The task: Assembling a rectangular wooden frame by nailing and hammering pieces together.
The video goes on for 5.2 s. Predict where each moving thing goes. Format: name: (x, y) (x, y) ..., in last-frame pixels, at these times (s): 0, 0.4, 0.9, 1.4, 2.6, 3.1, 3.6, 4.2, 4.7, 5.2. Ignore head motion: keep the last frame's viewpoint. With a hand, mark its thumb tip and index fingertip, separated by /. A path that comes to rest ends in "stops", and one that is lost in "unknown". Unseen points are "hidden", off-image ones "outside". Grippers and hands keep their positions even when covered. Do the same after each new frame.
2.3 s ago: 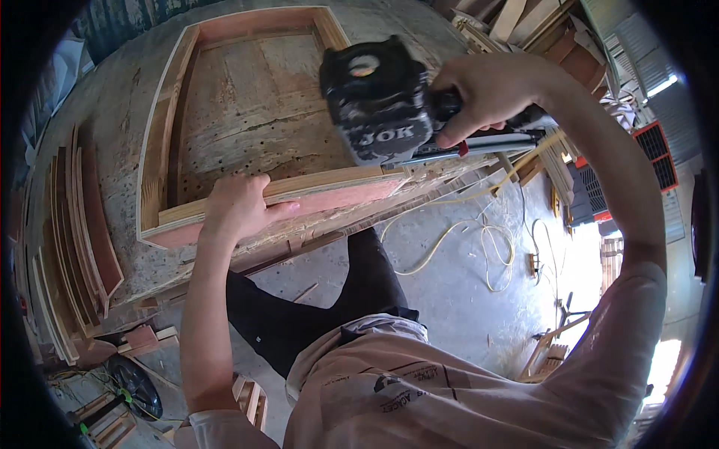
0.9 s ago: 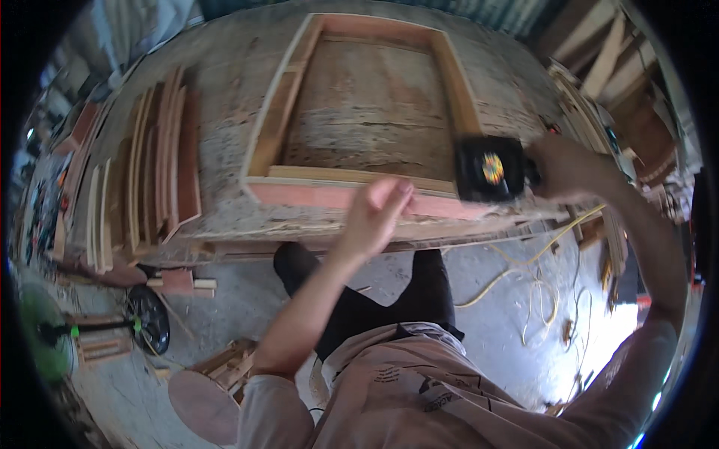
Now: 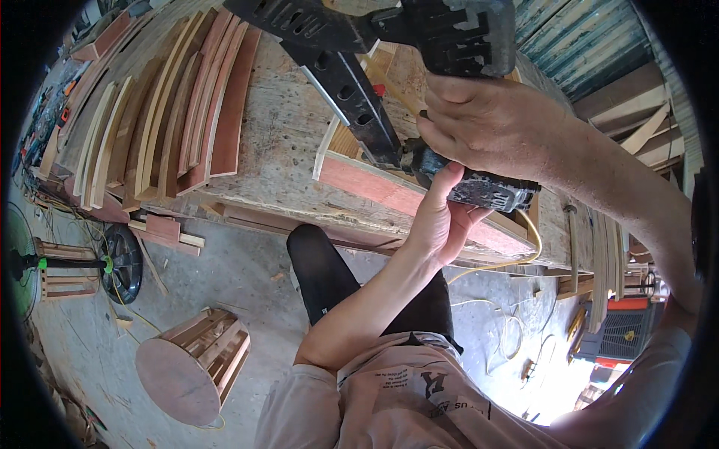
black pneumatic nail gun: (410, 95) (403, 98) (510, 149) (656, 315) (541, 285) (533, 283) (531, 278) (524, 272) (524, 269) (506, 280)
rectangular wooden frame: (421, 152) (421, 152) (421, 152) (456, 132) (472, 140) (469, 134) (471, 131) (478, 124) (481, 121) (474, 131)
left hand: (455, 162)/(472, 156) (458, 159)/(474, 153) (496, 208)/(509, 212) (469, 211)/(466, 170) (511, 216)/(490, 194) (511, 212)/(493, 188) (477, 201)/(453, 177) (496, 200)/(472, 179) (474, 193)/(454, 179) (464, 119)/(461, 112)
right hand: (474, 129)/(447, 112) (475, 119)/(446, 108) (539, 160)/(510, 136) (639, 332)/(642, 324) (551, 289)/(539, 274) (541, 282)/(533, 271) (537, 276)/(528, 265) (530, 269)/(523, 259) (526, 274)/(517, 260) (511, 287)/(496, 263)

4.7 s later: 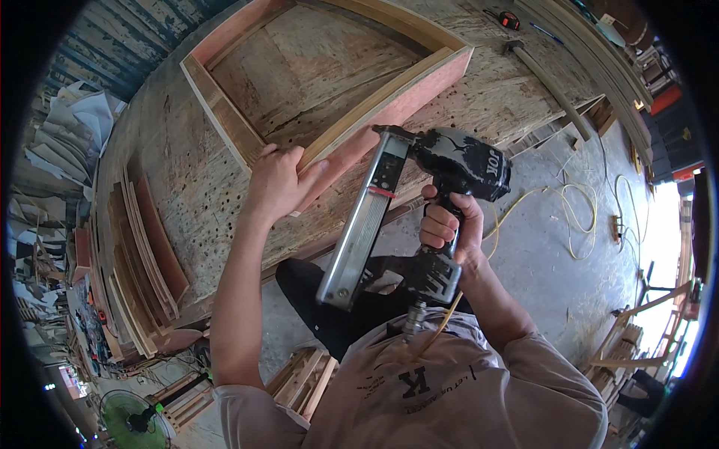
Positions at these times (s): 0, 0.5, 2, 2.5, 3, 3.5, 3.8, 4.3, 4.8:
black pneumatic nail gun: (427, 202) (398, 238) (482, 196) (504, 98) (493, 58) (493, 58) hidden hidden hidden
rectangular wooden frame: (315, 70) (315, 86) (309, 66) (282, 108) (274, 116) (255, 113) stops
left hand: (322, 162)/(298, 167) (227, 139)/(243, 119) (346, 140)/(317, 134) (292, 227)/(264, 213) (281, 203)/(263, 203) (277, 352)/(273, 354) (279, 367)/(279, 367) (231, 402)/(236, 403) (229, 404)/(237, 406)
right hand: (457, 191)/(427, 188) (434, 228)/(391, 216) (512, 185)/(484, 172) (519, 85)/(511, 95) (417, 63)/(416, 54) (265, 195)/(251, 171) (186, 323)/(168, 316) (254, 348)/(249, 340) (261, 334)/(261, 324)

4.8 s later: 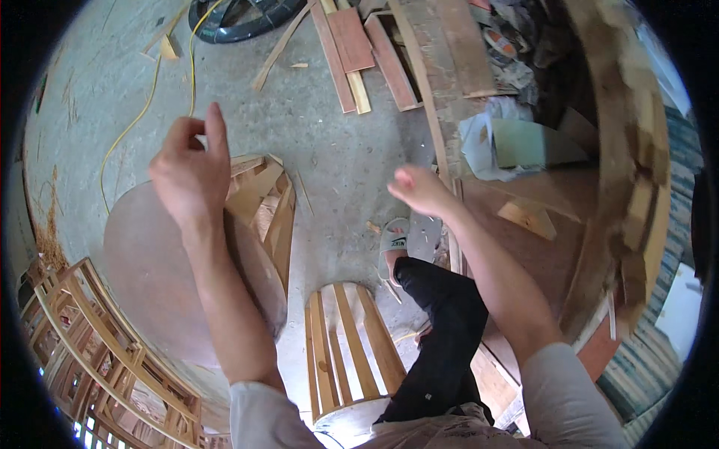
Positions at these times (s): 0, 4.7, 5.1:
bunch of angled wood blocks: hidden (389, 253) (597, 330)
left hand: (213, 107)/(205, 130) (213, 102)/(199, 130) (203, 104)/(181, 103)
right hand: (390, 191)/(400, 183) (401, 308)/(423, 235) (599, 382)/(603, 343)

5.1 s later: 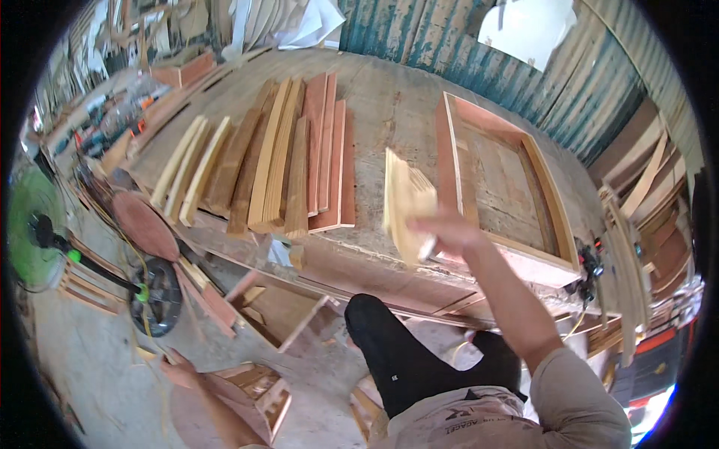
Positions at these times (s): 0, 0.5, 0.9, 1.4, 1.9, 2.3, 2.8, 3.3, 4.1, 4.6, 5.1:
rectangular wooden frame: (506, 189) (506, 189) (496, 202) (499, 198) (502, 196) (501, 199) (491, 213) (475, 222) (562, 205) (538, 195) (534, 198)
bunch of angled wood blocks: (408, 208) (390, 190) stops
left hand: (171, 350)/(165, 356) (248, 380)/(223, 372) (235, 396)/(211, 398) (235, 397)/(210, 400) (231, 392)/(209, 396) (299, 339)/(281, 333) (469, 157)/(435, 140) (445, 157)/(425, 142) (567, 136)/(548, 98) (519, 166)/(501, 133) (513, 275)/(515, 257)
right hand: (406, 226)/(404, 209) (524, 227)/(524, 219) (539, 239)/(539, 241) (545, 241)/(545, 248) (530, 239)/(531, 244) (522, 241)/(522, 252) (558, 212)/(567, 209) (547, 214)/(554, 217) (623, 230)/(628, 238) (599, 237)/(606, 242) (578, 289)/(590, 280)

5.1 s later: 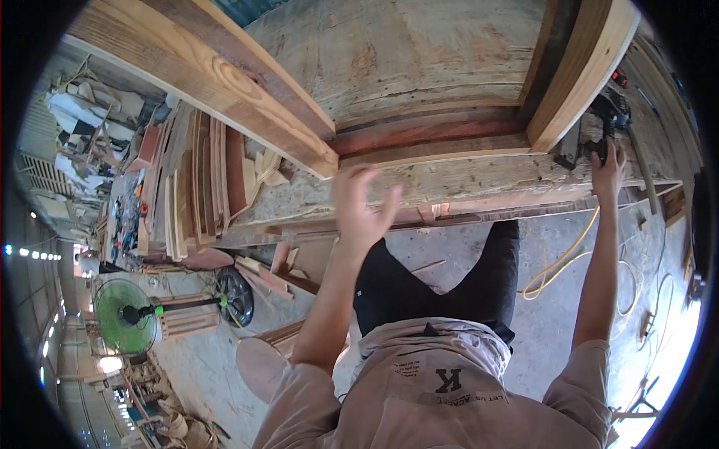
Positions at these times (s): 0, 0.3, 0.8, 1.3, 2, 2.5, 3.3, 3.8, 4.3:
angled wooden corner block: (271, 159) (271, 159) (271, 159) (264, 172) (367, 156) (352, 156) (352, 152) (357, 152) (360, 112)
left hand: (398, 189)/(376, 170) (428, 172)/(415, 150) (249, 173)/(245, 173) (258, 184)/(271, 183) (348, 223)/(346, 215) (309, 146)/(319, 130) (303, 140)/(311, 132) (326, 149)/(328, 134) (379, 108)/(348, 93)
right hand: (596, 151)/(610, 134) (604, 138)/(614, 122) (605, 149)/(615, 130) (570, 171)/(575, 161) (380, 178)/(387, 165) (375, 163)/(375, 143) (383, 158)/(379, 146) (381, 156)/(379, 147) (371, 150)/(378, 129)

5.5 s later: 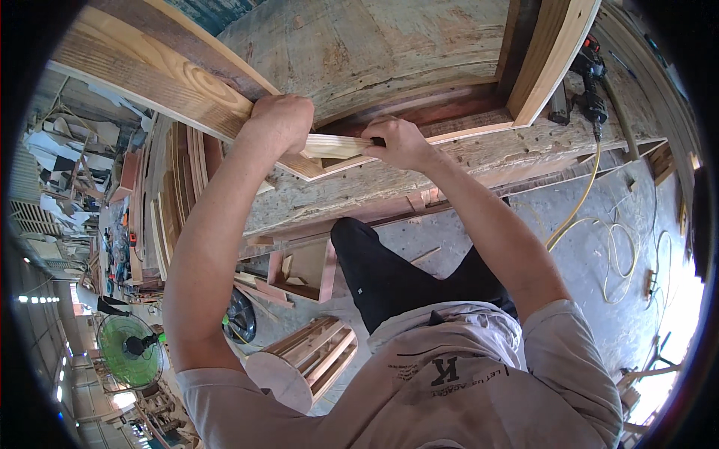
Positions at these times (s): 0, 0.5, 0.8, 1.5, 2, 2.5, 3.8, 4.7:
angled wooden corner block: (334, 146) (336, 145) (333, 146) (332, 147) (335, 146) (356, 127) (336, 146) (331, 148)
left hand: (285, 137)/(293, 127) (287, 136)/(293, 128) (283, 138)/(291, 131) (286, 139)/(293, 132) (288, 138)/(290, 133) (343, 144)/(340, 124) (291, 140)/(297, 130) (316, 140)/(271, 143)
right hand: (366, 152)/(365, 138) (368, 152)/(368, 138) (366, 153)/(366, 138) (365, 153)/(365, 139) (369, 150)/(367, 141) (377, 132)/(372, 117) (369, 154)/(367, 139) (373, 151)/(367, 138)

